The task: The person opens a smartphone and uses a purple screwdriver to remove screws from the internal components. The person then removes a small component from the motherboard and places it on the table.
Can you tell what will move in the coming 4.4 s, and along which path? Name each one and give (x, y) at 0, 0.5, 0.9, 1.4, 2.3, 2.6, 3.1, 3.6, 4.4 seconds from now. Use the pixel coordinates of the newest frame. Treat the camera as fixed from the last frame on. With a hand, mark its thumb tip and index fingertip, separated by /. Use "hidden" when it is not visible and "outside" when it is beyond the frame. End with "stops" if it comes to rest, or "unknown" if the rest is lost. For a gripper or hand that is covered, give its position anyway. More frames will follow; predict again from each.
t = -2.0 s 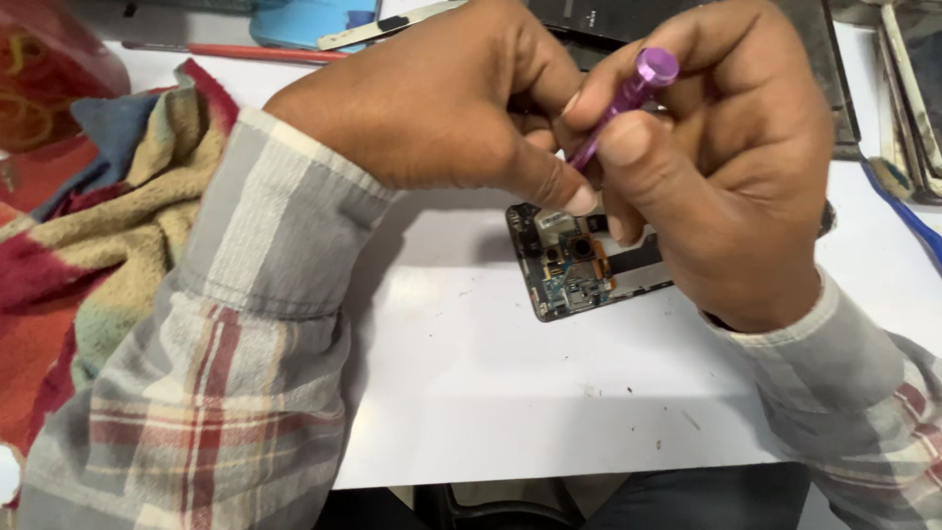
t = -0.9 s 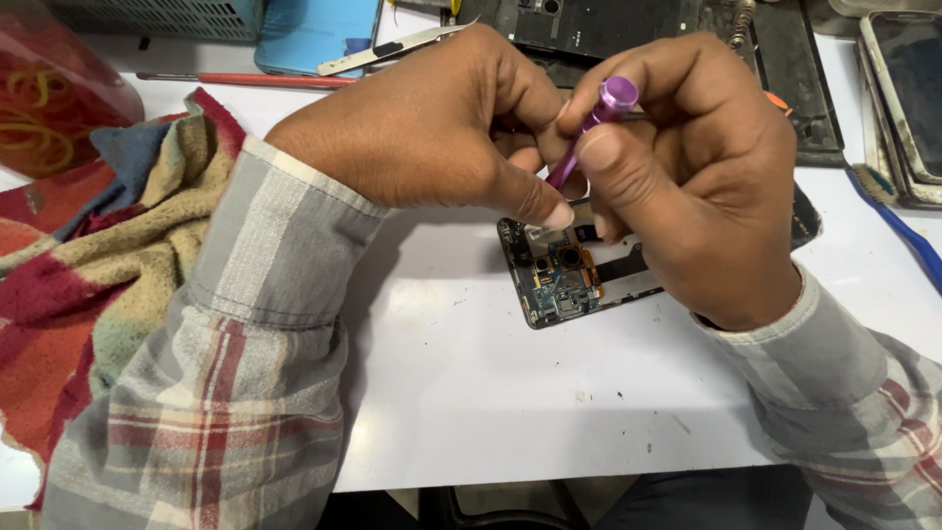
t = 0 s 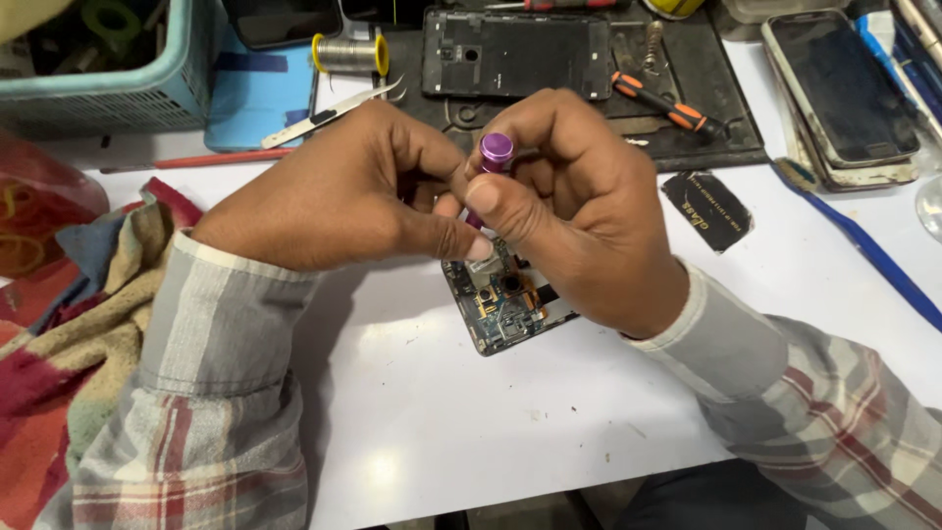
purple screwdriver: (487, 177) (476, 184) (487, 184) (491, 180) (500, 185) (518, 179) (494, 245) (473, 257) (466, 272)
opened smartphone with exposed motherboard: (548, 291) (563, 301) (558, 307) (555, 311) (554, 300) (556, 298) (529, 316) (507, 320) (511, 311)
left hand: (484, 255)/(475, 241) (487, 260)/(478, 233) (492, 263)/(489, 235) (492, 261)/(477, 241) (447, 268)/(460, 256) (437, 267)/(449, 249) (434, 277)/(433, 256) (438, 278)/(435, 253) (444, 269)/(426, 250)
right hand: (481, 183)/(477, 161) (493, 195)/(501, 180) (478, 213)/(493, 173) (488, 206)/(487, 166) (502, 180)/(480, 157) (512, 168)/(496, 152) (478, 263)/(442, 231) (469, 274)/(431, 239) (475, 277)/(468, 249)

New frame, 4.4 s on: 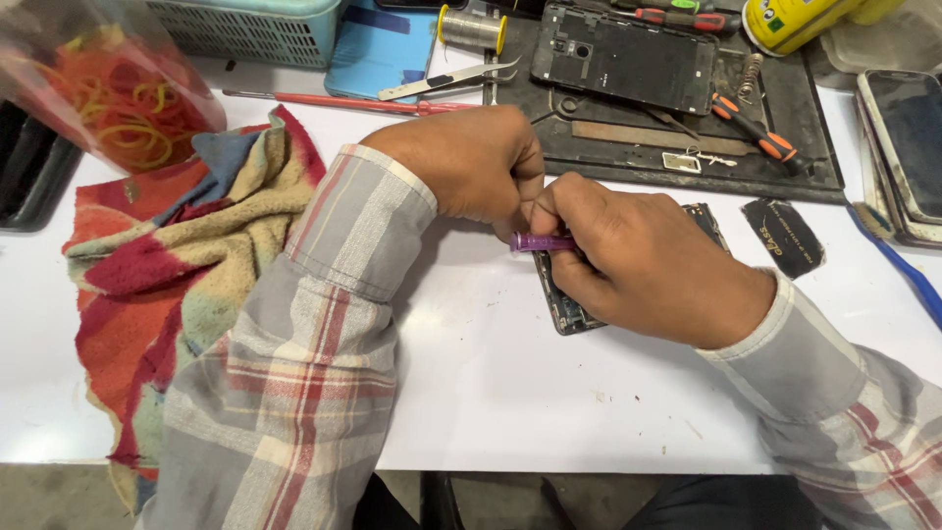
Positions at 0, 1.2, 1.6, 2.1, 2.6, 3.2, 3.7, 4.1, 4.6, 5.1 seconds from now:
purple screwdriver: (553, 243) (637, 170) (596, 197) (597, 197) (619, 178) (594, 207) (583, 209) (579, 202) (595, 198) (587, 193)
opened smartphone with exposed motherboard: (603, 283) (623, 279) stops
left hand: (522, 241)/(507, 220) (553, 157)/(549, 163) (485, 106)/(483, 101) (487, 124)/(493, 123) (524, 177)/(527, 172) (525, 250)/(518, 231) (530, 254)/(522, 228) (528, 255)/(518, 228) (525, 250)/(517, 226) (520, 247)/(517, 220)
right hand: (559, 250)/(562, 220) (602, 176)/(605, 140) (567, 226)/(558, 182) (565, 223)/(560, 183) (594, 198)/(583, 159) (576, 230)/(556, 189) (573, 231)/(554, 201) (568, 226)/(557, 203) stops

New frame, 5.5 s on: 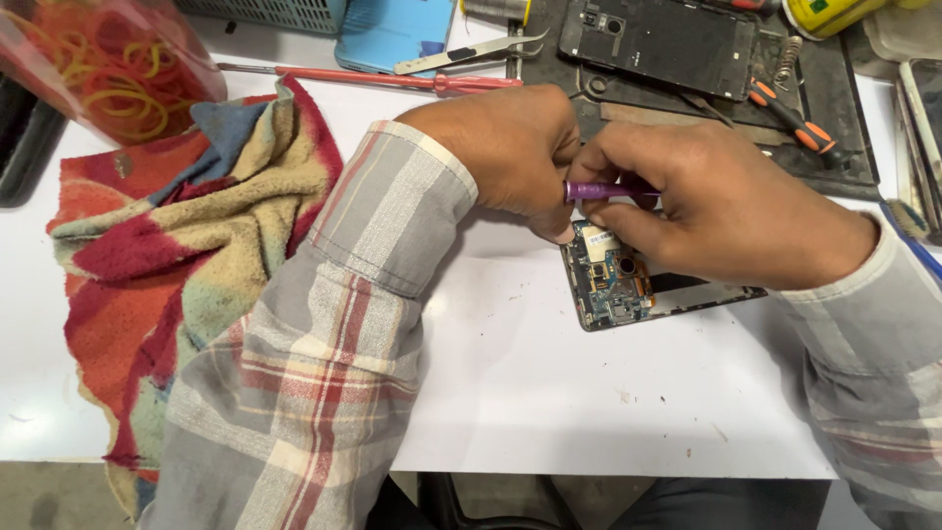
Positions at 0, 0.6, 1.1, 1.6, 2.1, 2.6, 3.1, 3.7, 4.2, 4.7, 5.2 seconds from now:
purple screwdriver: (611, 193) (754, 197) (725, 220) (789, 237) (766, 295) (708, 343) (697, 352) outside (909, 195) (941, 196) (903, 202)
opened smartphone with exposed motherboard: (658, 274) (658, 274) (685, 273) (708, 267) (709, 246) (682, 260) (691, 255) (793, 185) (756, 180) (782, 190) (757, 198)
small round module with orange flex cable: (634, 269) (634, 269) (633, 271) (656, 265) hidden hidden hidden hidden (719, 160) (752, 149) (719, 172)
left hand: (549, 240)/(544, 213) (552, 239)/(543, 219) (551, 242)/(544, 220) (582, 227)/(584, 220) (576, 184)/(588, 167) (559, 175)/(569, 161) (546, 161)/(557, 157) (570, 226)/(575, 221) (598, 294)/(592, 282) (590, 85)/(562, 102) (521, 99)/(503, 103)
right hand: (602, 217)/(593, 191) (699, 261)/(705, 176) (704, 337)/(700, 206) (726, 293)/(753, 237) (738, 278)/(761, 260) (710, 305)/(709, 291) (703, 308)/(702, 305) (834, 230)/(879, 228) (807, 200)/(836, 188) (837, 200)/(861, 192) (806, 215)/(827, 194)

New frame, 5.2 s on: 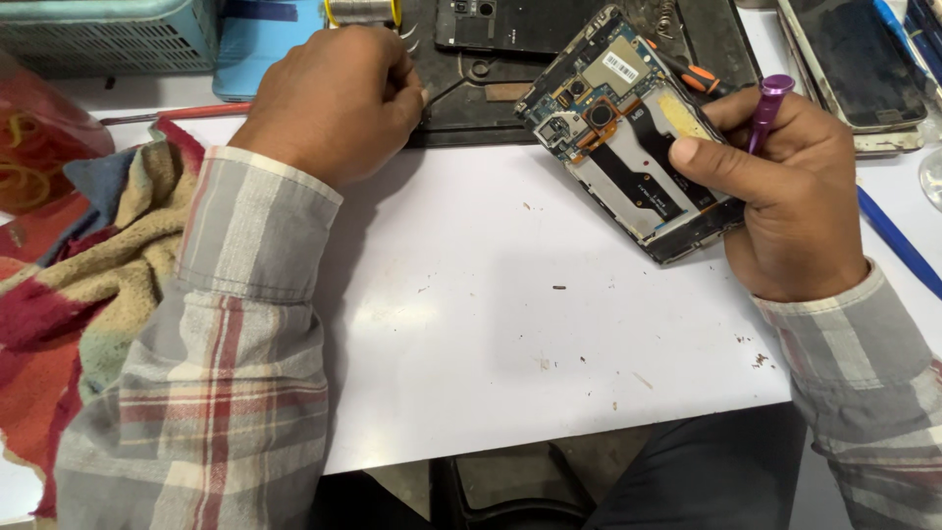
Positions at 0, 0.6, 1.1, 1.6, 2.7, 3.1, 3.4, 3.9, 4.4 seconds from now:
purple screwdriver: (764, 118) (707, 153) (699, 150) (599, 290) (686, 161) (662, 142) (579, 106) (544, 98) (471, 90)
opened smartphone with exposed motherboard: (636, 140) (600, 196) (566, 197) (547, 198) (547, 233) (551, 242) (554, 249) stops
small round module with orange flex cable: (599, 122) (556, 190) (524, 200) (508, 202) (507, 238) (508, 246) stops
left hand: (409, 88)/(396, 95) (505, 85)/(480, 122) (505, 157)/(486, 165) (489, 174)/(456, 175) (477, 217)/(463, 200) (479, 230)/(446, 213) (467, 235)/(440, 215) (456, 233)/(425, 216) (426, 231)/(390, 211)
right hand: (685, 148)/(700, 124) (648, 186)/(642, 167) (639, 169)/(652, 134) (591, 285)/(571, 277) (650, 177)/(637, 198) (621, 149)/(631, 158) (559, 127)/(575, 118) (532, 116)/(536, 102) (467, 105)/(472, 88)

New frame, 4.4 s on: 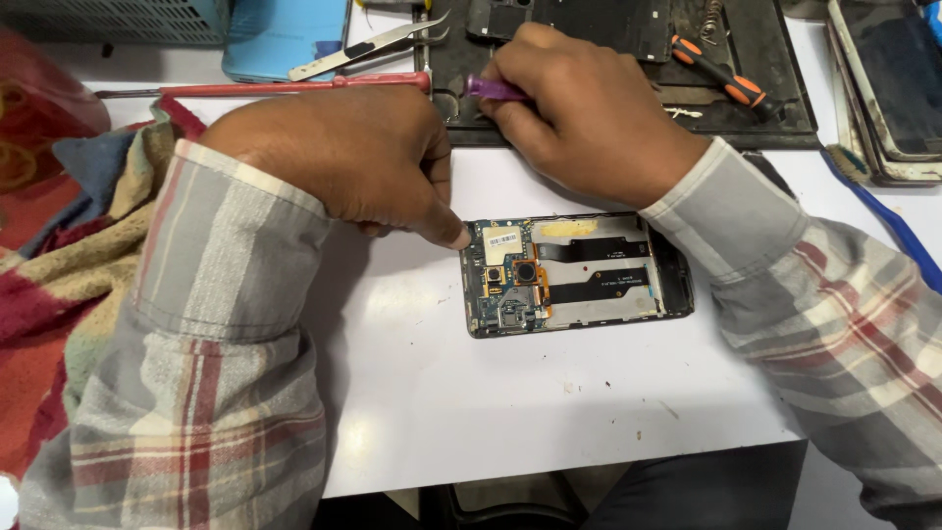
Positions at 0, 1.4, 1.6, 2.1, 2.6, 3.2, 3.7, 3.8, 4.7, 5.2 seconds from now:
purple screwdriver: (503, 91) (691, 114) (684, 127) (676, 152) (613, 254) (612, 258) (612, 241) (618, 246) (618, 341) (609, 360)
left hand: (449, 244)/(410, 220) (467, 239)/(446, 190) (470, 239)/(446, 190) (470, 241)/(447, 188) (492, 246)/(461, 203) (489, 241)/(450, 205) (487, 242)/(453, 204) (478, 242)/(449, 206) (481, 254)/(462, 221) (472, 265)/(454, 232)
right hand: (498, 108)/(504, 90) (727, 63)/(658, 121) (723, 82)/(659, 136) (650, 140)/(618, 187) (588, 277)/(556, 273) (591, 283)/(565, 278) (577, 278)/(564, 265) (570, 281)/(564, 257) (576, 320)/(559, 283) (552, 332)/(558, 296)

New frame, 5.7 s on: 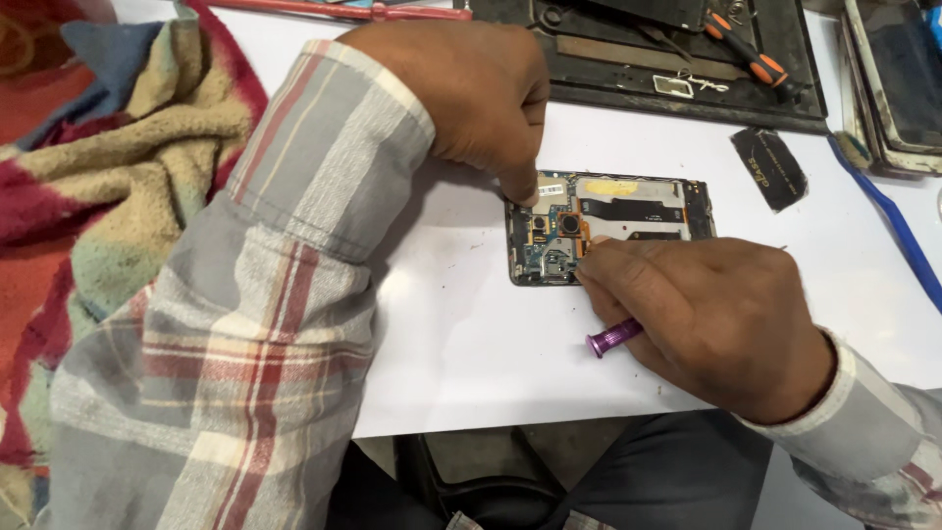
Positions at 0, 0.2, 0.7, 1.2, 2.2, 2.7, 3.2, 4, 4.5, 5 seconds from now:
purple screwdriver: (624, 333) (636, 330) (648, 226) (613, 234) outside (680, 30) (665, 157) (775, 78) (686, 142) (681, 141)
small round module with orange flex cable: (575, 230) (575, 230) (575, 230) (565, 238) (555, 20) stops
left hand: (515, 199)/(500, 170) (507, 202)/(493, 171) (511, 204)/(485, 167) (523, 205)/(500, 160) (500, 200)/(468, 171) (500, 196)/(469, 170) (506, 188)/(484, 161) (551, 182)/(528, 132) (547, 205)/(547, 158) (549, 205)/(545, 158)
right hand: (596, 281)/(600, 260) (604, 281)/(606, 263) (605, 243)/(591, 199) (597, 261)/(580, 224) (563, 2)/outside (638, 64)/(623, 50) (629, 163)/(618, 145) (833, 63)/(757, 85) (705, 136)/(678, 119) (690, 143)/(664, 121)

